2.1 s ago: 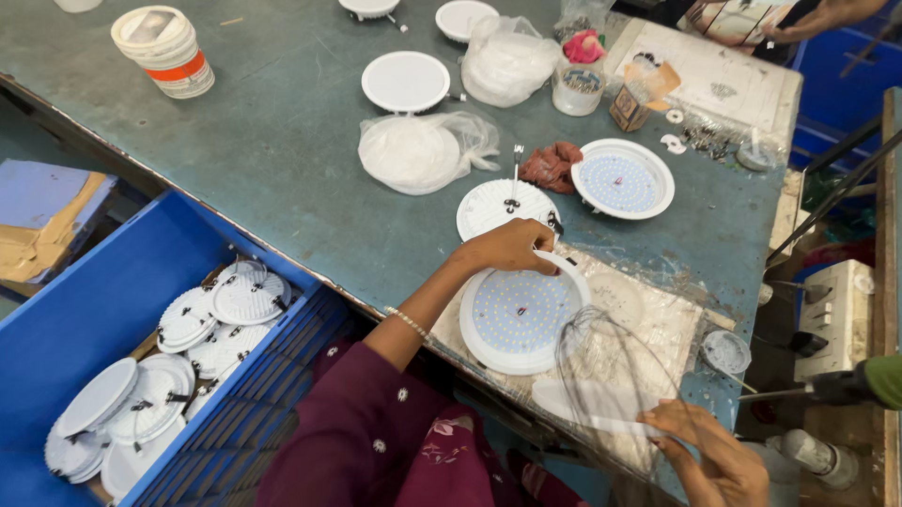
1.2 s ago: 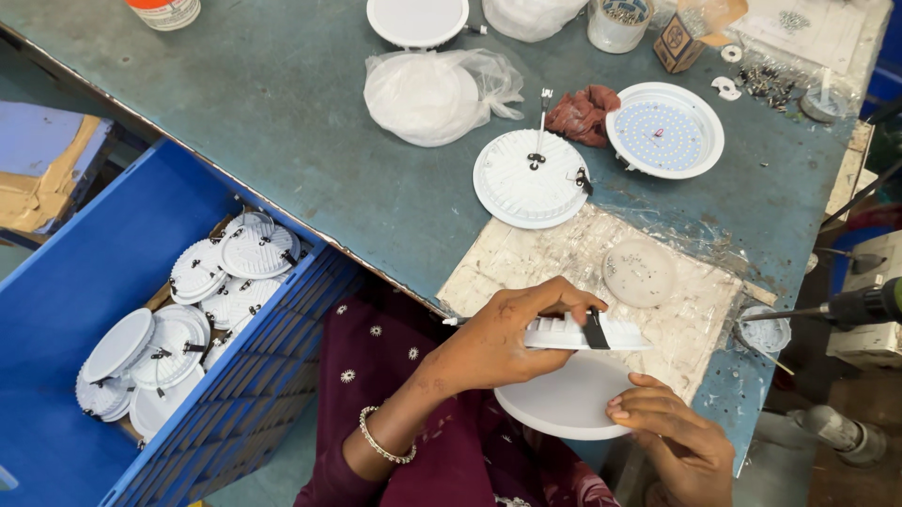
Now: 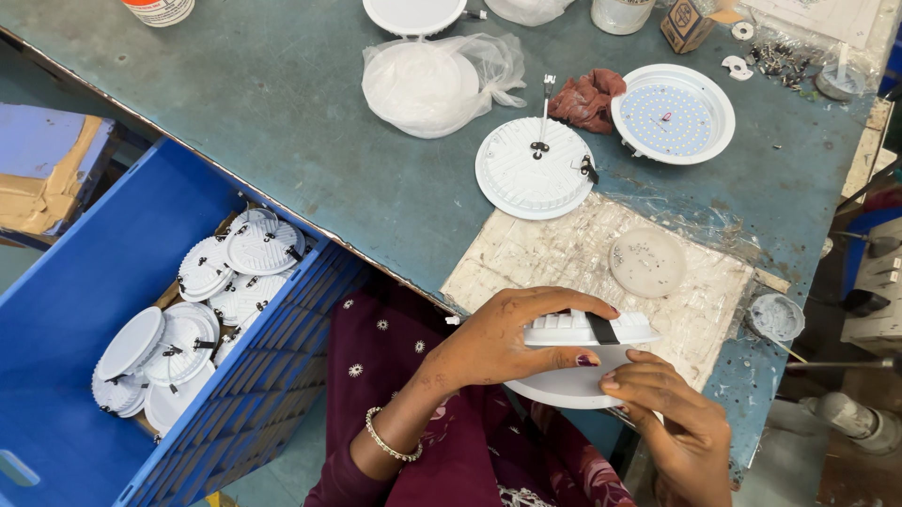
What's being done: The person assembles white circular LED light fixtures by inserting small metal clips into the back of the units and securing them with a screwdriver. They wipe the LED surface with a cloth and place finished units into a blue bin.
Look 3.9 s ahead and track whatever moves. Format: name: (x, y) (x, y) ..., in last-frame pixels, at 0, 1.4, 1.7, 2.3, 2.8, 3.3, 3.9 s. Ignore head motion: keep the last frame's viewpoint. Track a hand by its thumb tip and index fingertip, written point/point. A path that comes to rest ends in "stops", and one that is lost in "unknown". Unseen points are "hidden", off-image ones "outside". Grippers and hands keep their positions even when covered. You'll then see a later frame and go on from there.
white round LED light housing: (589, 330) (575, 302) (575, 300) (543, 297) (560, 320) (556, 348) (566, 343)
frosted diffuser disc: (571, 380) (576, 313) (576, 312) (543, 297) hidden hidden hidden
left hand: (591, 367)/(609, 316) (580, 341)/(593, 285) (577, 331)/(592, 284) (502, 268)/(505, 238) (560, 345)/(567, 299) (559, 376)/(557, 299) (566, 366)/(565, 296)
right hand: (620, 404)/(613, 386) (578, 328)/(605, 309) (579, 327)/(607, 309) (575, 338)/(569, 322) (589, 353)/(607, 314) (586, 334)/(588, 335) (596, 304)/(594, 327)

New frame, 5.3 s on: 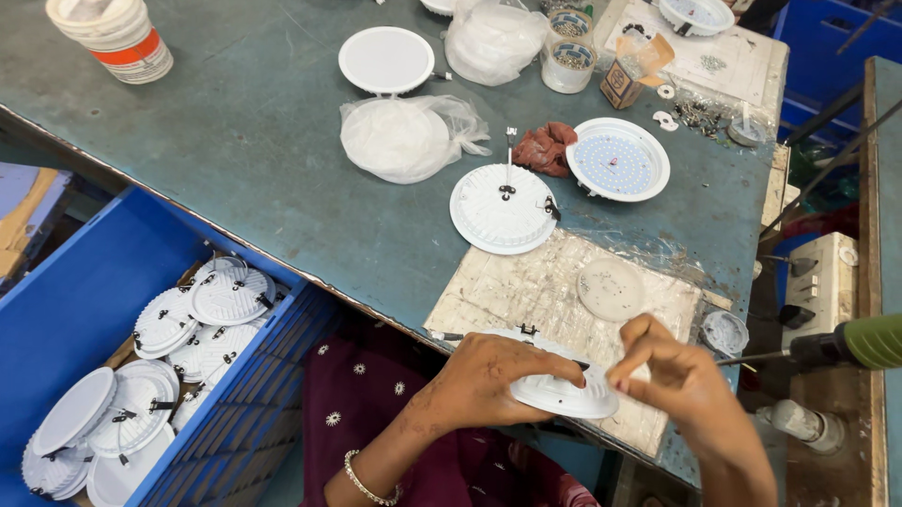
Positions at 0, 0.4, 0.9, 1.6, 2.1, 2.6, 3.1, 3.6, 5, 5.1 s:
white round LED light housing: (561, 383) (566, 381) (586, 382) (584, 373) (589, 377) (589, 375) (593, 374) (581, 362) (547, 333) (538, 357)
green electric screwdriver: (853, 345) (853, 345) (853, 345) (851, 318) (797, 418) (769, 421) (761, 413) (730, 409) (846, 361) (846, 361)
left hand: (557, 411)/(576, 382) (583, 406)/(604, 371) (593, 404)/(618, 368) (588, 398)/(610, 364) (597, 399)/(620, 363) (604, 400)/(623, 362) (606, 399)/(626, 363) (597, 385)/(615, 352) (535, 361)/(528, 288) (520, 374)/(562, 298)
right hand: (617, 385)/(614, 378) (599, 408)/(593, 399) (608, 391)/(627, 384) outside/(893, 277) outside/(894, 416) (890, 379)/(841, 405) (886, 369)/(841, 403) (854, 361)/(812, 394) (574, 361)/(572, 308) (573, 373)/(557, 325)

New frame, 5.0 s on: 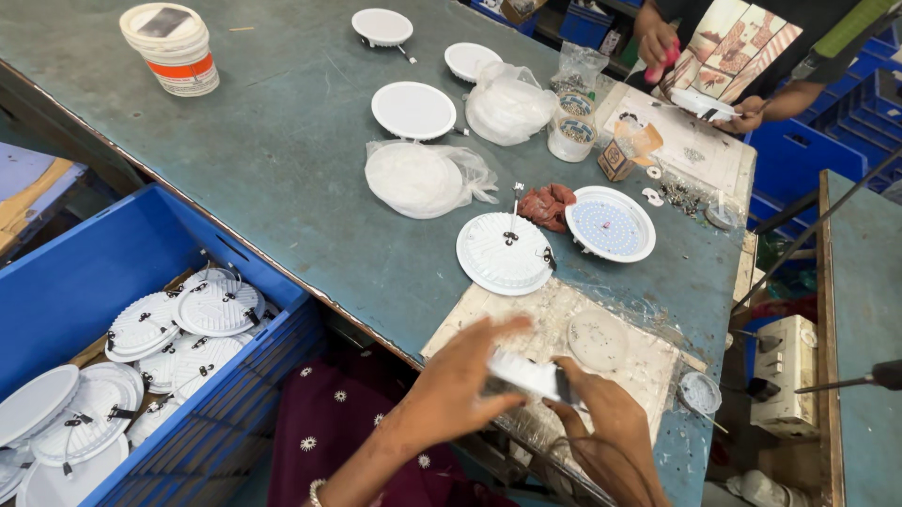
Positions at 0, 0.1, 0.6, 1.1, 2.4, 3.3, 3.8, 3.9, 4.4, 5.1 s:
white round LED light housing: (533, 377) (525, 398) (508, 410) (498, 413) (524, 394) (533, 389) (536, 383) (536, 382) (545, 381) (557, 380)
green electric screwdriver: (885, 376) (885, 376) (885, 376) (885, 376) (885, 376) (885, 376) (885, 376) (885, 376) (885, 376) (781, 424)
left hand: (523, 400)/(526, 325) (506, 414)/(553, 342) (506, 443)/(528, 408) (493, 429)/(513, 399) (501, 410)/(527, 385) (532, 399)/(564, 371) (538, 395)/(564, 367) (537, 396)/(563, 368) (527, 396)/(555, 367) (552, 394)/(585, 363)
right hand: (557, 408)/(559, 355) (556, 420)/(545, 368) (534, 425)/(536, 418) (521, 379)/(524, 409) (596, 366)/(592, 363) (563, 398)/(569, 396) (563, 388)/(568, 386) (564, 389)/(568, 387) (820, 380)/(820, 364) (883, 417)/(865, 413)

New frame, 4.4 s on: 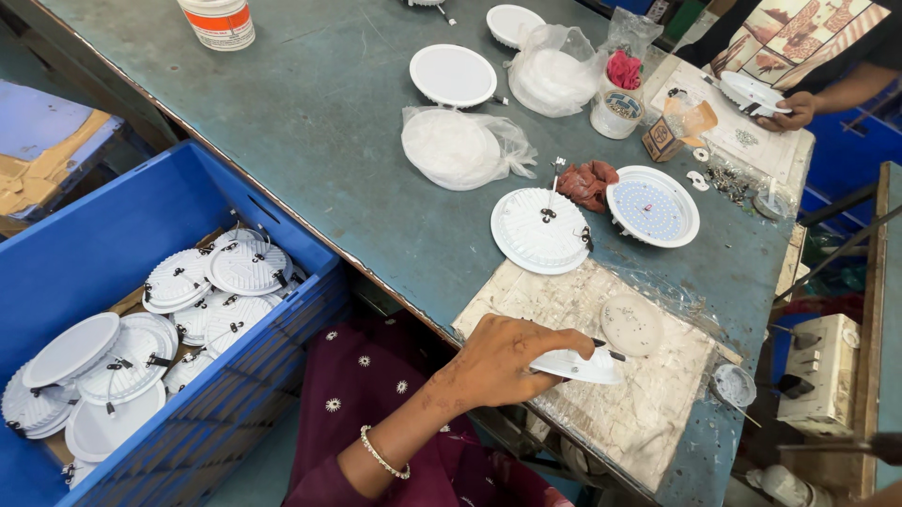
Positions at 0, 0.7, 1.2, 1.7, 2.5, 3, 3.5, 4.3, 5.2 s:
white round LED light housing: (575, 363) (587, 363) (583, 361) (583, 361) (581, 363) (572, 341) (495, 308) (490, 197) (453, 69)
frosted diffuser disc: hidden hidden hidden hidden hidden hidden (495, 308) (490, 197) hidden
green electric screwdriver: (885, 448) (820, 421) (794, 400) (786, 393) (753, 388) (770, 365) hidden hidden hidden
left hand: (555, 376)/(587, 350) (580, 376)/(618, 348) (582, 375)/(621, 351) (582, 375)/(621, 350) (579, 375)/(604, 349) (576, 359)/(592, 327) (464, 290)/(459, 258) (364, 167)/(331, 143) (364, 167)/(336, 135)
right hand: (868, 383)/(869, 366) outside outside/(894, 422) outside/(878, 424) (826, 351)/(821, 382) (847, 342)/(852, 343) (788, 303)/(818, 286) (504, 214)/(517, 195) (397, 66)/(431, 34)

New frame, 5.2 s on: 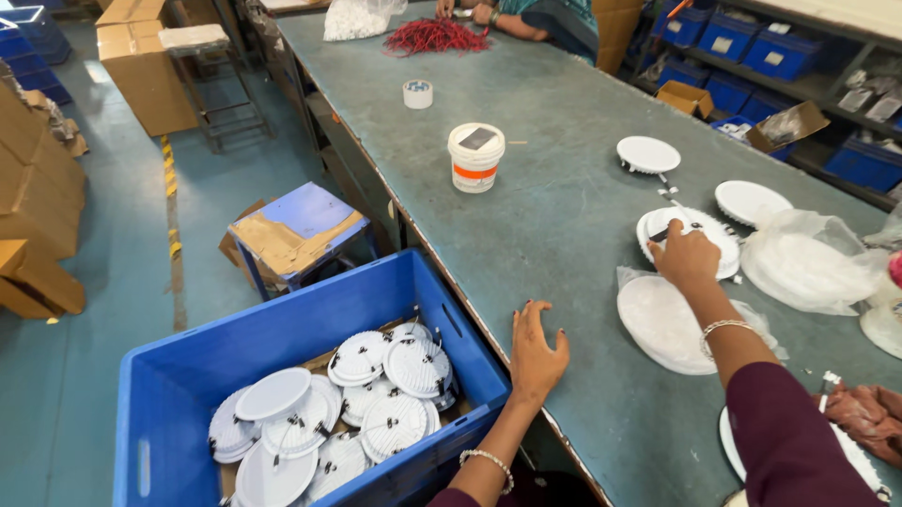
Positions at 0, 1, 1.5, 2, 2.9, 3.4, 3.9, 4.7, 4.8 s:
white round LED light housing: (685, 237) (650, 193) (544, 336) (366, 389) (337, 415) (349, 402) (340, 404) (342, 413) (342, 413)
white round light with diffuser: (688, 251) (642, 205) (546, 347) (372, 397) (342, 424) (352, 412) (342, 417) (332, 429) (332, 429)
left hand: (569, 313)/(550, 277) (582, 291)/(558, 277) (507, 355)/(535, 332) (361, 385)/(346, 381) (342, 398)/(341, 399) (347, 384)/(356, 390) (335, 376)/(342, 404) (355, 447)/(322, 421) (365, 447)/(337, 416)
right hand: (622, 224)/(666, 201) (621, 207)/(678, 154) (557, 321)/(559, 305) (505, 297)/(533, 258) (528, 309)/(549, 281) (531, 320)/(549, 290) (523, 320)/(543, 290) (493, 320)/(509, 293) (502, 346)/(516, 315)

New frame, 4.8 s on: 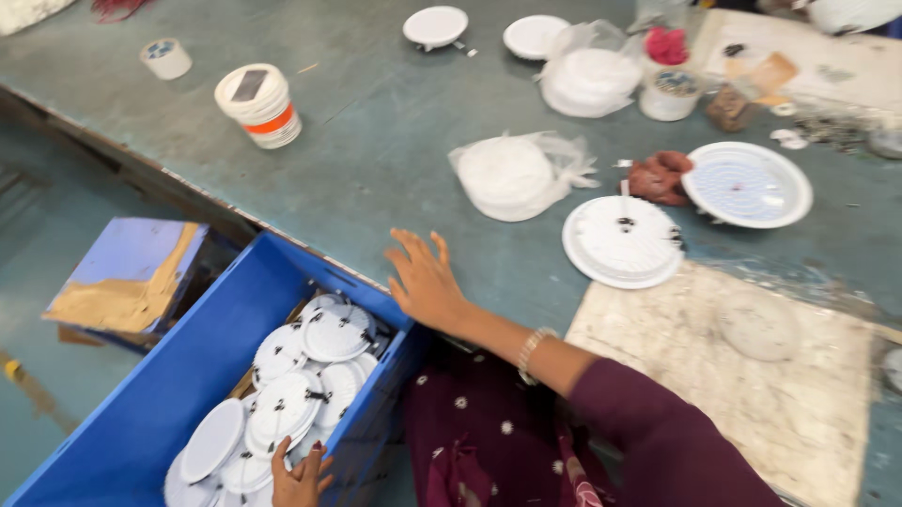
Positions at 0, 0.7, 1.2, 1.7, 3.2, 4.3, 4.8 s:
white round LED light housing: (747, 184) (737, 182) (733, 248) (686, 361) (694, 375) stops
reddish-brown cloth: (658, 177) (658, 177) (658, 177) (658, 177) (746, 359) (764, 390) (702, 435)
left hand: (321, 423)/(284, 414) (417, 380)/(408, 353) (418, 340)/(419, 319) (618, 301)/(607, 283) (637, 335)/(612, 336) stops
right hand: (388, 275)/(387, 242) (696, 219)/(710, 191) (684, 280)/(700, 275) (685, 418)/(686, 398) (767, 388)/(742, 349) (795, 426)/(780, 391) (712, 478)/(692, 437)

